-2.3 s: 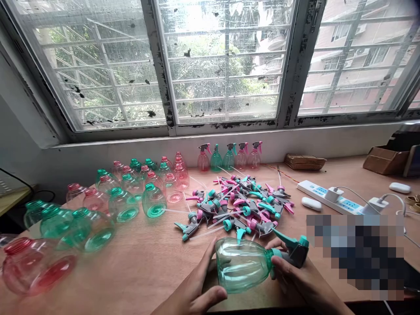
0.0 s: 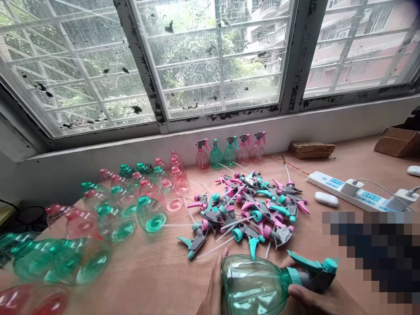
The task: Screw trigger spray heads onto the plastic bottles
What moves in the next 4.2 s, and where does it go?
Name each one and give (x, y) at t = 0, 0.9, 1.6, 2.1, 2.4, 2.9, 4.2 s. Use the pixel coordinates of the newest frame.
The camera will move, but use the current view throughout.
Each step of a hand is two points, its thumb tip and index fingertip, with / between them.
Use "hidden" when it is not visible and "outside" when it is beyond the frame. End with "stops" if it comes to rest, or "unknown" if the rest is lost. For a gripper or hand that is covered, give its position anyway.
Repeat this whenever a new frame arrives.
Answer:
green translucent plastic bottle: (253, 285) (264, 288) (264, 293) (262, 294) (260, 295) (261, 296) (263, 294)
teal and grey trigger spray head: (315, 274) (320, 265) (319, 265) (324, 271) (324, 271) (323, 270) (321, 266)
left hand: outside/(220, 252) (247, 314)/(238, 260) outside/(231, 257) outside/(229, 256) outside/(230, 256) outside/(229, 255) outside/(231, 257)
right hand: (288, 282)/(280, 270) (295, 271)/(295, 274) (295, 272)/(293, 272) (300, 282)/(291, 272) (299, 283)/(292, 274) (297, 282)/(292, 276) (295, 274)/(292, 273)

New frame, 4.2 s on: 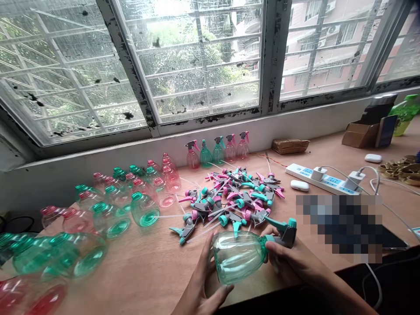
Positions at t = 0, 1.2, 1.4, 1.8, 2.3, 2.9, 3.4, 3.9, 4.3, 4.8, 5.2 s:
left hand: (230, 285)/(214, 234) (231, 286)/(211, 233) (228, 290)/(209, 233) (229, 285)/(211, 234) (228, 282)/(211, 232) (231, 286)/(212, 231) (231, 285)/(213, 234) (227, 279)/(212, 234) stops
right hand: (264, 241)/(264, 242) (263, 247)/(266, 249) (262, 252)/(263, 249) (263, 246)/(264, 247) (263, 244)/(263, 246) (263, 250)/(263, 249) (263, 249)/(264, 250) (265, 248)/(265, 253) (264, 249)/(263, 253) (265, 247)/(265, 247) (264, 247)/(263, 246)

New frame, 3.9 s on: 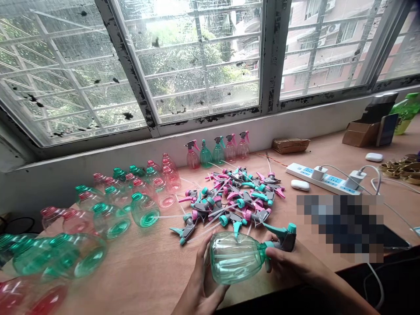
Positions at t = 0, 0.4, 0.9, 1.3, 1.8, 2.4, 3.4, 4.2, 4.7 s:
left hand: (228, 279)/(213, 234) (228, 279)/(211, 232) (228, 277)/(213, 232) (227, 279)/(213, 232) (227, 276)/(216, 231) (228, 275)/(215, 231) (226, 282)/(214, 233) (228, 284)/(208, 232) (229, 288)/(211, 235)

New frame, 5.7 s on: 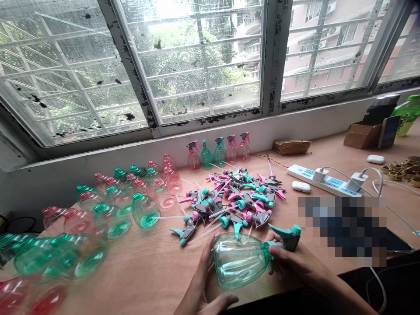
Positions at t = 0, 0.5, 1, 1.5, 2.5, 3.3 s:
green translucent plastic bottle: (240, 261) (239, 265) (237, 269) (233, 266) (243, 268) (254, 158)
teal and grey trigger spray head: (288, 238) (287, 238) (283, 243) (286, 253) (290, 241) (254, 136)
left hand: (231, 293)/(213, 237) (233, 297)/(213, 237) (226, 287)/(222, 243) (227, 297)/(206, 232) (239, 302)/(233, 265) (236, 293)/(225, 244)
right hand: (267, 246)/(268, 255) (268, 243)/(276, 266) (266, 250)/(269, 260) (264, 262)/(262, 252) (270, 241)/(266, 246) (252, 145)/(256, 145)

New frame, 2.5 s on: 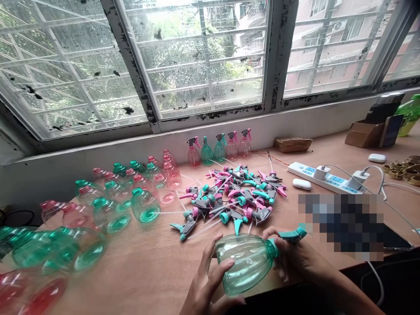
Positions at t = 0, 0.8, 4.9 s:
green translucent plastic bottle: (243, 262) (252, 155) (246, 156)
teal and grey trigger spray head: (291, 237) (255, 132) (246, 137)
left hand: (240, 296)/(234, 260) (236, 287)/(225, 239) (166, 202)/(163, 185)
right hand: (271, 237)/(266, 242) (253, 141)/(258, 141) unknown

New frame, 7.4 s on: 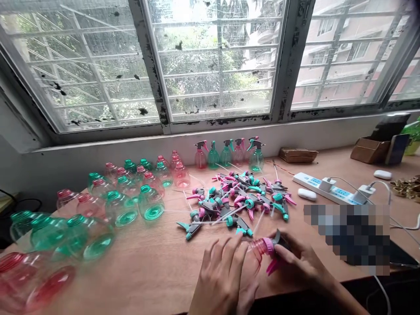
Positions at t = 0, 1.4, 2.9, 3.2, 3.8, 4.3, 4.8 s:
pink translucent plastic bottle: (241, 261) (233, 252) (225, 234) (226, 242) (226, 250) (229, 249) (228, 247)
pink and grey trigger spray head: (276, 250) (277, 259) (275, 244) (268, 255) (270, 259) stops
left hand: (252, 274)/(249, 242) (219, 255)/(210, 226) (194, 230)/(200, 207) (209, 245)/(206, 223) (223, 271)/(203, 228) (229, 278)/(203, 227) (222, 264)/(207, 229)
right hand: (274, 244)/(267, 242) (262, 256)/(262, 250) (256, 231)/(255, 225) (253, 248)/(251, 244) (256, 251)/(253, 246) stops

